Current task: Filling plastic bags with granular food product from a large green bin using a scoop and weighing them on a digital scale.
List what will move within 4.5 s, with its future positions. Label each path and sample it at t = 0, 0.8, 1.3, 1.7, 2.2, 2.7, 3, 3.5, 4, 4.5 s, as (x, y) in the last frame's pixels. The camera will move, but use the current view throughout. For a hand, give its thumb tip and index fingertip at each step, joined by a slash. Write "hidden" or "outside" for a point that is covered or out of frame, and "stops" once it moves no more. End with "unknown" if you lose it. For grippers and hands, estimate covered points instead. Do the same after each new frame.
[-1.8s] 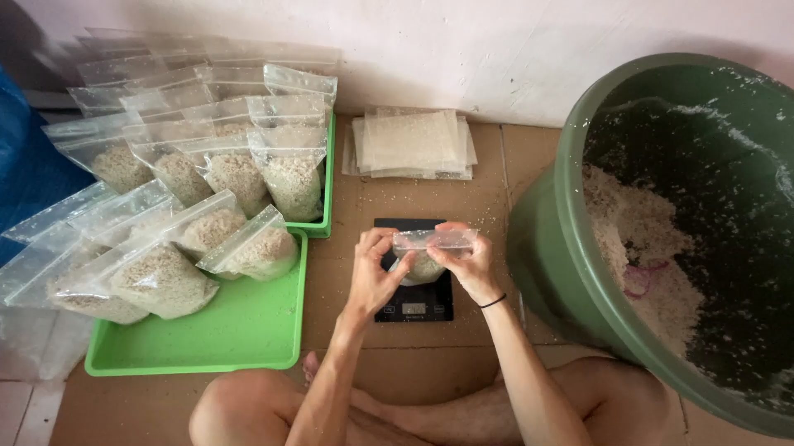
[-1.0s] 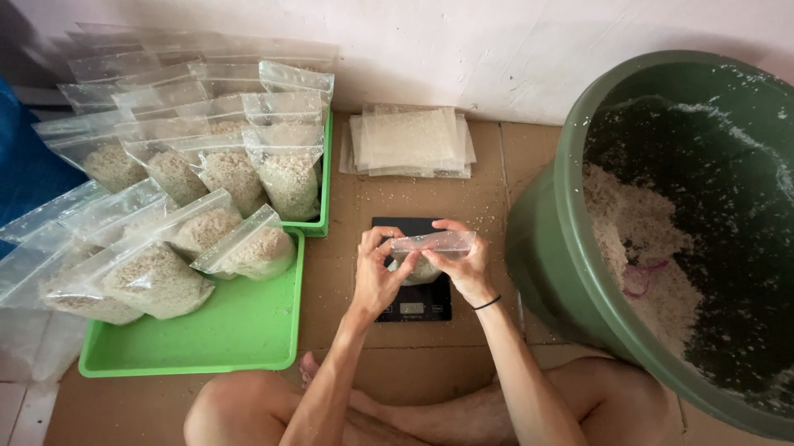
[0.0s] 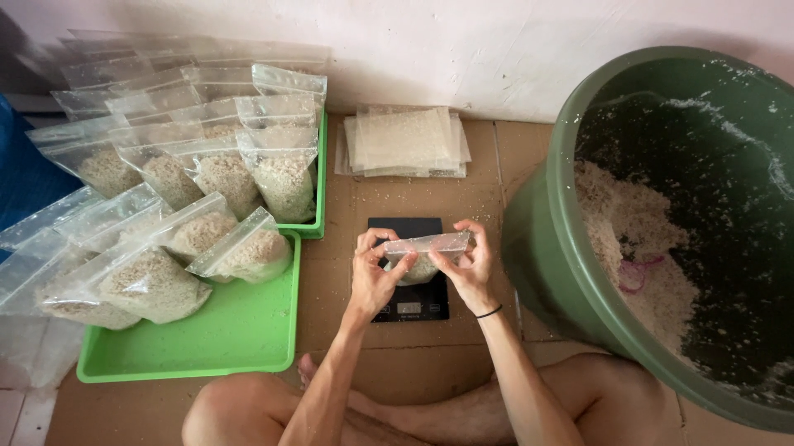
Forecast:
filled zip bag of grains: (417, 261) (419, 262) (421, 260) (421, 260) (418, 260) (401, 267) (405, 265) (415, 261) (417, 256) (419, 254)
left hand: (414, 256)/(408, 255) (415, 256)/(410, 254) (414, 255)/(409, 253) (414, 256)/(407, 252) (401, 258)/(391, 251) (397, 253)/(391, 249) (401, 253)/(394, 249) (397, 252)/(392, 249) (401, 254)/(390, 250) (433, 288)/(386, 247)
right hand: (429, 255)/(457, 226) (436, 253)/(464, 231) (446, 251)/(475, 231) (456, 251)/(485, 228) (458, 250)/(481, 226) (405, 253)/(384, 219) (408, 253)/(399, 225) (448, 245)/(450, 223) (450, 256)/(464, 226) (427, 284)/(443, 249)

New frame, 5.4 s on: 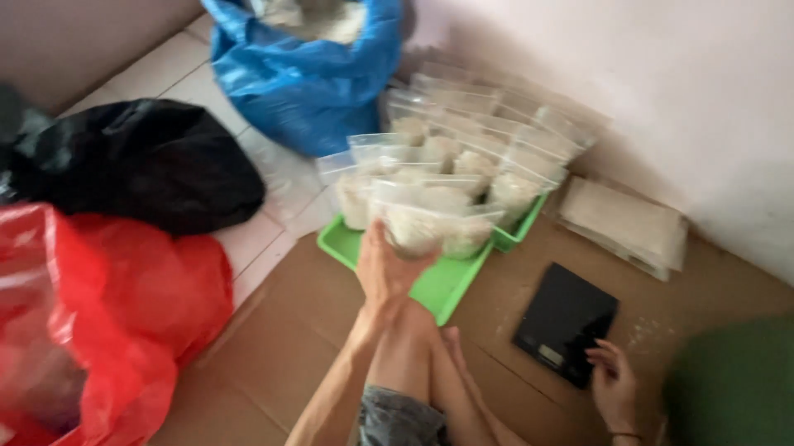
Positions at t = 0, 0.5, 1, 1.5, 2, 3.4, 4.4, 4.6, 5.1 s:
filled zip bag of grains: (416, 221) (348, 211) (417, 230) (425, 228) (427, 227) (428, 233) stops
left hand: (437, 251)/(384, 221) (369, 232)/(320, 214) (433, 252)/(397, 231) (434, 240)/(403, 233) (432, 246)/(414, 244) (424, 255)/(419, 253) (417, 266)/(415, 265) (434, 259)/(423, 260) (526, 326)/(526, 322)
right hand: (601, 361)/(597, 341) (603, 369)/(597, 351) (609, 373)/(605, 354) (605, 372)/(602, 351) (603, 372)/(599, 351) (602, 374)/(597, 353) (605, 375)/(600, 355) (599, 372)/(597, 352) (586, 369)/(577, 355)

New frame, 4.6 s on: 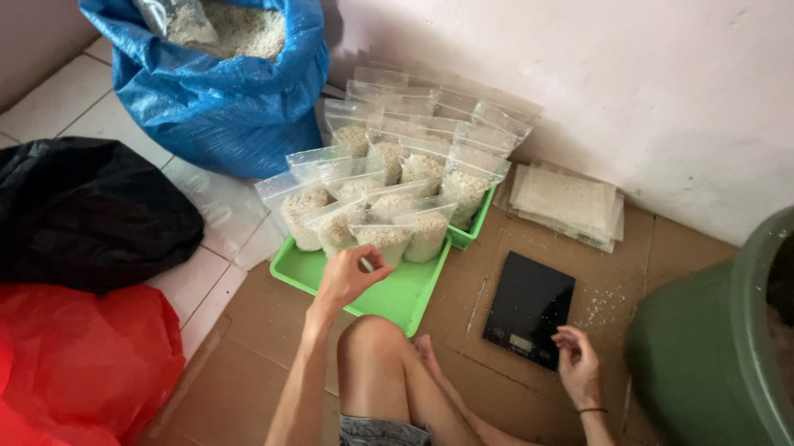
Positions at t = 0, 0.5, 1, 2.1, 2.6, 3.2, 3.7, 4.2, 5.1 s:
clear plastic zip pouch: (566, 199) (566, 199) (566, 199) (569, 192) (573, 238) (543, 329) (545, 330) (556, 332) (564, 319)
left hand: (392, 270)/(380, 273) (493, 318)/(492, 314) (491, 327)/(500, 326) (497, 325)/(502, 321) (500, 323)/(510, 303) (559, 378)/(536, 271) (561, 382)/(550, 280) (556, 367)/(563, 297) (550, 355)/(536, 272)
right hand: (566, 348)/(560, 330) (553, 348)/(543, 337) (558, 290)/(554, 280) (564, 209)/(559, 206) (585, 256)/(594, 243) (558, 364)/(562, 344) (534, 363)/(545, 343) (570, 336)/(578, 323) (600, 343)/(596, 333)

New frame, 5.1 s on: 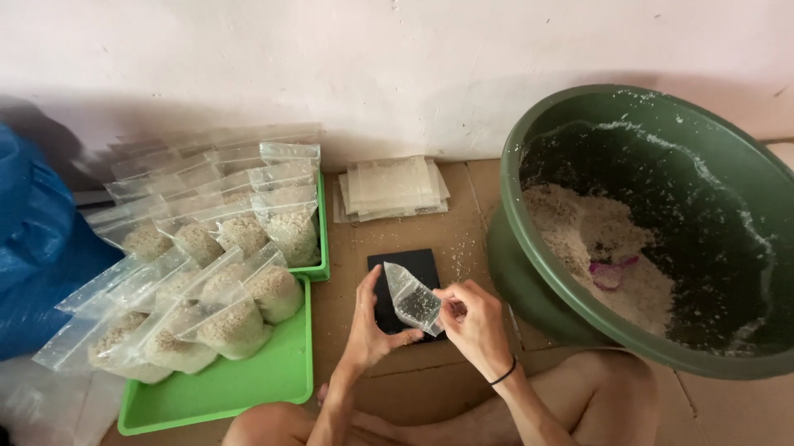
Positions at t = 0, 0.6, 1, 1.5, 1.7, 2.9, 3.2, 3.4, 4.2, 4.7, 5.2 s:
clear plastic zip pouch: (413, 300) (416, 309) (411, 312) (413, 323) (412, 323) (417, 309) (427, 300) (420, 301) (410, 330) (392, 311) (402, 314)
left hand: (422, 335)/(378, 270) (380, 299)/(386, 292) (371, 296)/(378, 302) (366, 300)/(374, 310) (368, 300)/(378, 304) (379, 301)/(380, 310) (389, 303)/(378, 284) (431, 343)/(389, 272) (417, 359)/(408, 286) (423, 330)/(390, 284) (414, 337)/(395, 279)
right hand: (444, 304)/(436, 299) (443, 315)/(439, 309) (444, 316)/(438, 312) (453, 319)/(445, 321) (451, 323)/(439, 317) (455, 313)/(446, 303) (458, 307)/(449, 298) (443, 309)/(438, 297) (398, 342)/(397, 340) (408, 302)/(411, 297) (433, 306)/(429, 319)

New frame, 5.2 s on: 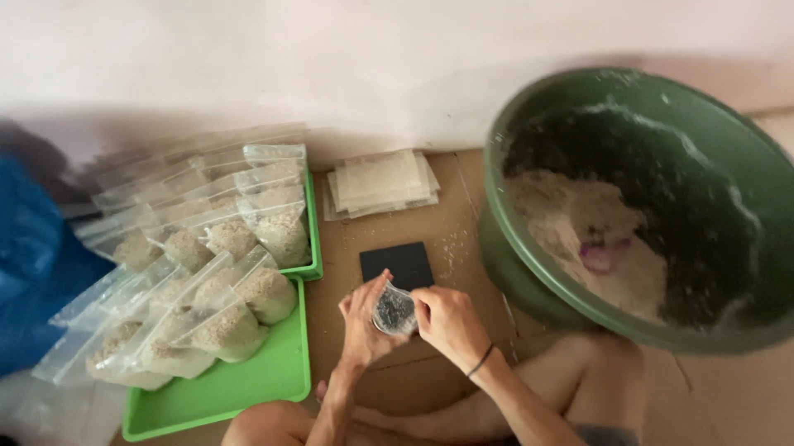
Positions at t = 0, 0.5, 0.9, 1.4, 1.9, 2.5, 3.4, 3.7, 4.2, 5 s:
clear plastic zip pouch: (396, 311) (576, 207) (640, 219) (609, 221) (602, 223) (606, 220) (602, 215) (608, 213) (608, 219) (601, 218)
pink plastic scoop: (598, 255) (598, 255) (592, 257) (585, 260) (581, 270) (610, 259) (649, 223) (666, 191) (642, 196) (642, 196)
left hand: (410, 333)/(387, 277) (567, 243)/(560, 143) (625, 252)/(621, 175) (642, 264)/(585, 191) (632, 265)/(575, 191) (619, 263)/(586, 182) (626, 255)/(576, 185) (640, 261)/(582, 185) (641, 250)/(580, 185) (629, 247)/(578, 187)
right hand: (425, 302)/(422, 315) (634, 189)/(627, 182) (697, 206)/(683, 207) (625, 248)/(604, 232) (618, 253)/(614, 248) (633, 256)/(641, 250) (711, 233)/(698, 261) (737, 208)/(719, 241) (715, 213)/(700, 228) (705, 220)/(701, 219)

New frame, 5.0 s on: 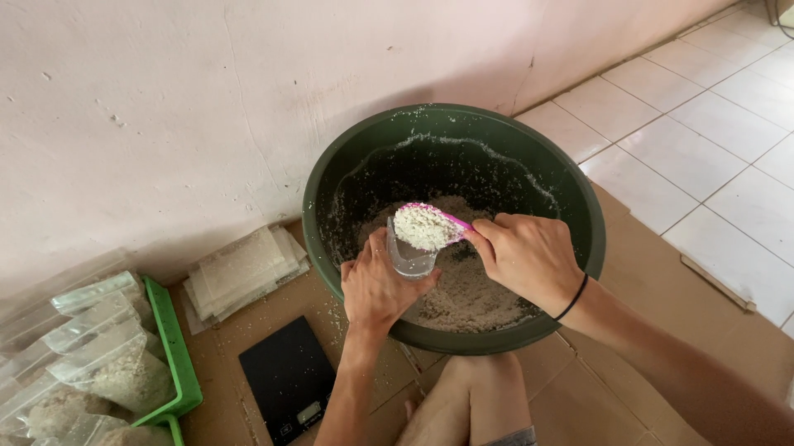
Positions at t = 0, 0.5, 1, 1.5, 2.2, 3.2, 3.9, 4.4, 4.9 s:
pink plastic scoop: (433, 224) (427, 226) (422, 228) (458, 205) (481, 264) (465, 220) (433, 223) (428, 223) (424, 226)
right hand: (474, 234)/(479, 230) (471, 235)/(476, 232) (466, 240)/(472, 231) (496, 209)/(501, 226) (498, 250)/(501, 247) (513, 219)/(504, 241) (482, 225)/(475, 229) (474, 229)/(473, 230) (471, 233)/(470, 232)

